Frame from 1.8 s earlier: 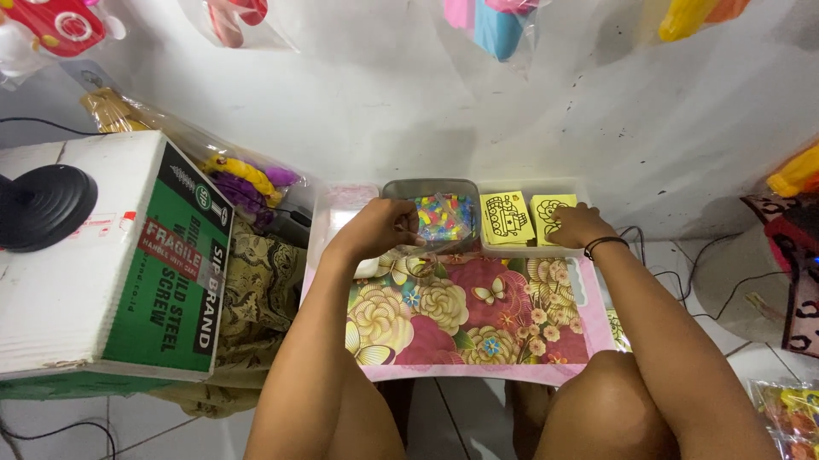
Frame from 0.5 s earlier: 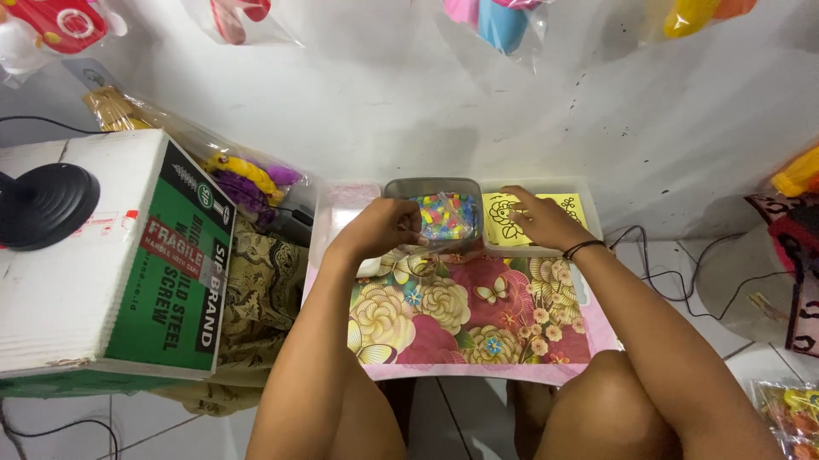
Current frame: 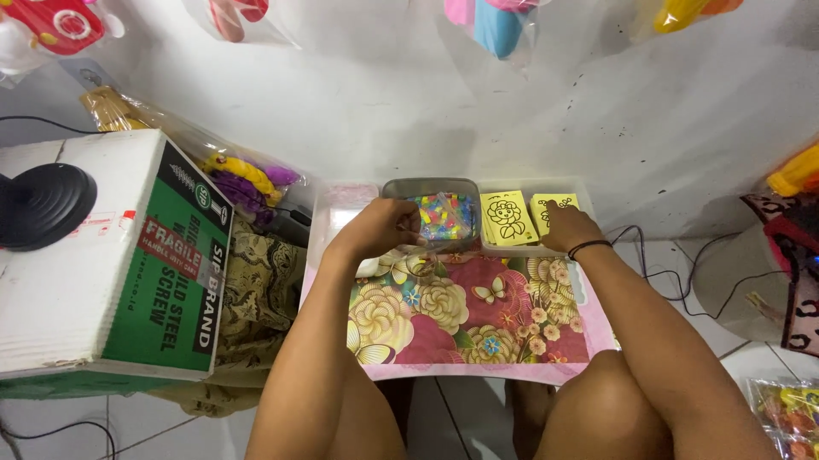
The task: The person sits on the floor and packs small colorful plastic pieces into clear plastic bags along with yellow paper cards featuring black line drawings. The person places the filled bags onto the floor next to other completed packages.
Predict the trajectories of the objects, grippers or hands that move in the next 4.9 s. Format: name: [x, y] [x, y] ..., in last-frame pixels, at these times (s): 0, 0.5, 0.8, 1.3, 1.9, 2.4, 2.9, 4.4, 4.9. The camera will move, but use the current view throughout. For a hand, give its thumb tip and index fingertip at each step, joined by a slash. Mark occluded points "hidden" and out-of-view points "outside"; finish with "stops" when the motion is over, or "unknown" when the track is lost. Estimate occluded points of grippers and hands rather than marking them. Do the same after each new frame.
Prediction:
yellow card with fish drawing: [557, 212] [543, 191] [521, 219] [521, 190] [511, 169] [496, 178] [482, 184] [480, 185] [508, 250]
clear plastic bag: [435, 227] [436, 227] [437, 227] [435, 225] [436, 227] [442, 225] [449, 231] stops
left hand: [416, 245]/[409, 232] [418, 243]/[410, 232] [419, 244]/[412, 233] [421, 242]/[413, 232] [426, 241]/[413, 229] [429, 244]/[420, 230] [432, 245]/[426, 229] [439, 241]/[439, 222] [442, 222]/[442, 217]
right hand: [543, 235]/[553, 207] [575, 194]/[564, 183] [539, 185]/[523, 191] [504, 200]/[502, 193] [504, 205]/[509, 194] [509, 196]/[503, 196] [484, 205]/[485, 207] [479, 214]/[487, 188] [491, 246]/[488, 239]

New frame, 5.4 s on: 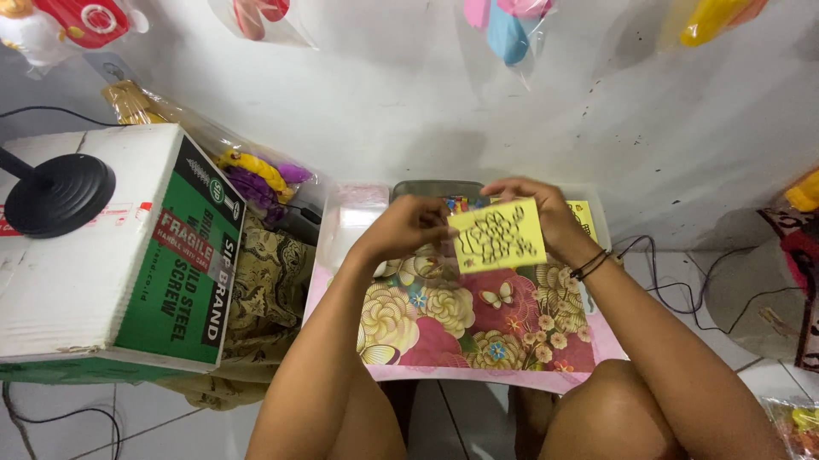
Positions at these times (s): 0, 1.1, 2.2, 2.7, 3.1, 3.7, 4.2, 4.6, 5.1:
yellow card with fish drawing: [496, 235] [465, 219] [460, 230] [449, 245] [458, 231] [418, 188] stops
clear plastic bag: [471, 230] [467, 214] [466, 219] [459, 233] [468, 216] [427, 174] stops
left hand: [448, 237]/[449, 227] [449, 220]/[445, 210] [445, 237]/[448, 222] [450, 236]/[449, 226] [442, 237]/[445, 219] [410, 202]/[404, 181] stops
right hand: [504, 200]/[491, 189] [495, 204]/[492, 184] [488, 212]/[485, 198] [480, 231]/[472, 215] [496, 211]/[495, 165] [469, 254]/[457, 244] [449, 280]/[432, 269] [449, 272]/[440, 267] [456, 272]/[455, 273]

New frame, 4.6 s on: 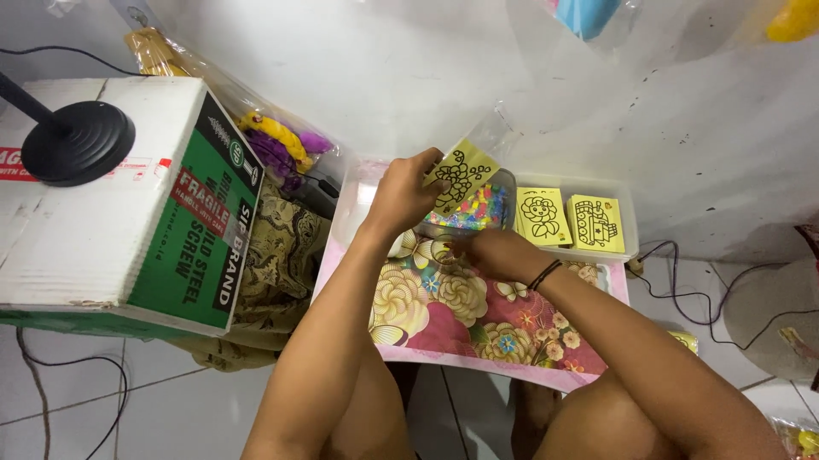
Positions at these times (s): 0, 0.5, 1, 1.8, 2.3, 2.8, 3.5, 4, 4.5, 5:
yellow card with fish drawing: [459, 174] [459, 174] [463, 175] [470, 226] [477, 243] [480, 246] [478, 244] [478, 248] [468, 186] [462, 192]
clear plastic bag: [471, 158] [470, 159] [474, 161] [488, 217] [495, 233] [498, 237] [494, 234] [494, 238] [481, 172] [473, 179]
left hand: [443, 186]/[443, 165] [441, 185]/[443, 166] [443, 189]/[445, 166] [457, 234]/[464, 207] [465, 243]/[475, 223] [464, 243]/[474, 229] [463, 237]/[471, 226] [463, 242]/[482, 224] [455, 192]/[457, 176] [447, 196]/[448, 177]
right hand: [472, 260]/[462, 254] [481, 261]/[479, 262] [477, 290]/[485, 291] [553, 199]/[552, 189] [523, 237]/[518, 227] [515, 251]/[506, 232] [521, 230]/[517, 226] [503, 248]/[498, 238] [543, 182]/[534, 159] [497, 249]/[483, 222]

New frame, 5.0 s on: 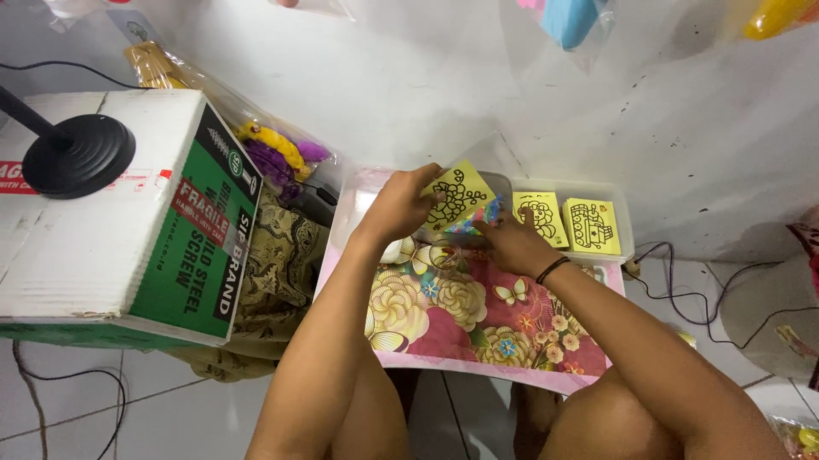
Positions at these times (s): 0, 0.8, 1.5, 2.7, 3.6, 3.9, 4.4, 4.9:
yellow card with fish drawing: [457, 195] [456, 205] [454, 213] [462, 245] [475, 246] stops
clear plastic bag: [467, 183] [470, 196] [475, 204] [479, 235] [494, 241] stops
small bunch of colorful plastic pieces: hidden [503, 207] [530, 182] [484, 228] [483, 235] [479, 240] stops
left hand: [442, 200]/[443, 181] [443, 206]/[446, 182] [434, 215]/[445, 190] [463, 233]/[463, 232] [468, 239]/[468, 236] [464, 243]/[467, 238] [463, 245]/[468, 235] [459, 243]/[468, 228]
right hand: [493, 252]/[478, 226] [509, 218]/[508, 215] [554, 177]/[546, 169] [493, 222]/[504, 186] [499, 232]/[501, 231] [501, 239]/[501, 233] [494, 238]/[494, 234] [487, 241]/[498, 238]

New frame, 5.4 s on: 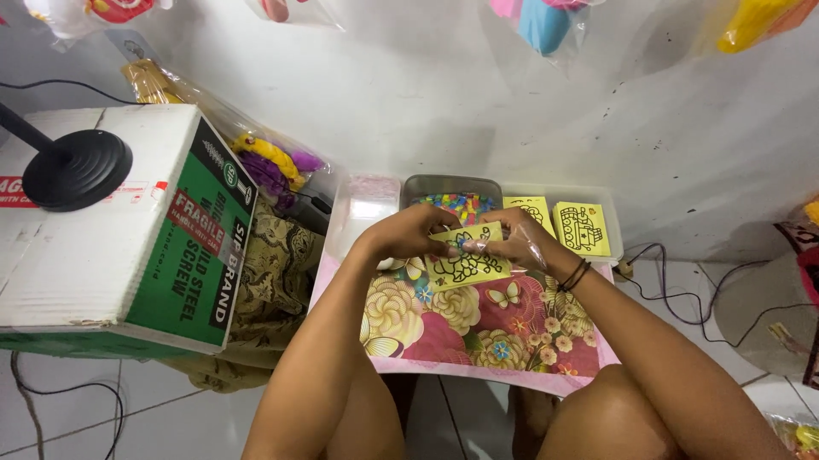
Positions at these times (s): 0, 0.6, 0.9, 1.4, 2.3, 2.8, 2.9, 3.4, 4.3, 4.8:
yellow card with fish drawing: [467, 256] [464, 212] [470, 215] [485, 229] [479, 214] [476, 216] [476, 217] [474, 218] [478, 230] [483, 224]
clear plastic bag: [486, 252] [476, 195] [476, 200] [487, 210] [479, 195] [476, 197] [476, 196] [473, 197] [482, 210] [485, 207]
small bunch of colorful plastic pieces: [463, 244] [454, 208] [461, 217] [482, 243] [482, 235] [478, 240] [478, 240] [475, 241] [472, 250] [480, 238]
left hand: [452, 252]/[461, 238] [451, 212]/[447, 193] [457, 228]/[452, 202] [460, 208]/[444, 130] [486, 213]/[450, 141] [497, 210]/[446, 132] [498, 203]/[446, 122] [497, 208]/[447, 131] [493, 222]/[465, 142] [490, 195]/[460, 137]
right hand: [469, 249]/[483, 247] [549, 166]/[532, 159] [496, 202]/[540, 133] [509, 212]/[526, 143] [516, 213]/[527, 143] [514, 216]/[521, 147] [513, 217]/[520, 148] [507, 221]/[512, 152] [506, 218]/[512, 150] [512, 212]/[521, 145]

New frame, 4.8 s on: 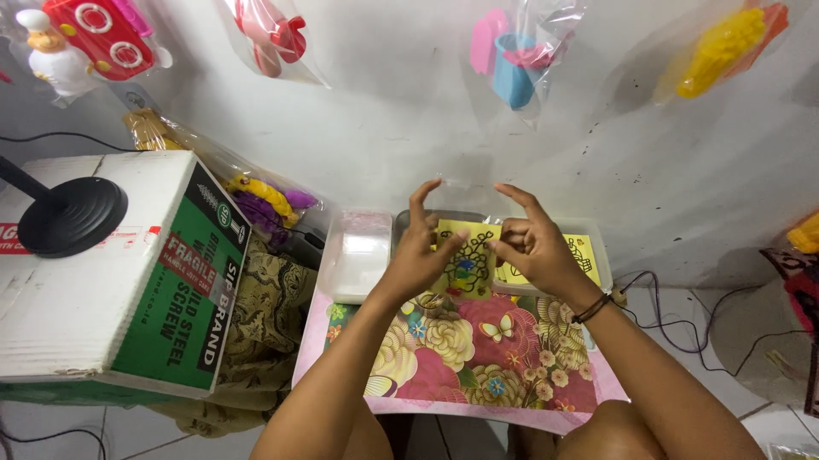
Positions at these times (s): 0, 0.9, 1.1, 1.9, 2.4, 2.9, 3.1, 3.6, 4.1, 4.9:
yellow card with fish drawing: [466, 259] [461, 244] [467, 249] [475, 256] [604, 230] [778, 437] outside outside outside outside
clear plastic bag: [467, 243] [461, 239] [467, 246] [475, 255] [604, 230] [778, 437] outside outside outside outside
small bunch of colorful plastic pieces: [463, 272] [465, 250] [471, 257] [481, 271] [622, 253] [780, 453] outside outside outside outside
left hand: [470, 232]/[439, 178] [441, 223]/[441, 221] [438, 230]/[441, 226] [446, 236]/[443, 237] [439, 257]/[438, 251] [436, 285]/[439, 281] [433, 286]/[425, 280] [407, 280]/[403, 277] [406, 292]/[404, 289] [408, 290]/[402, 289]
right hand: [494, 246]/[499, 182] [500, 228]/[494, 222] [500, 230]/[492, 226] [492, 243]/[497, 197] [616, 213]/[620, 213] [808, 434]/[804, 447] outside outside outside outside/[617, 447]

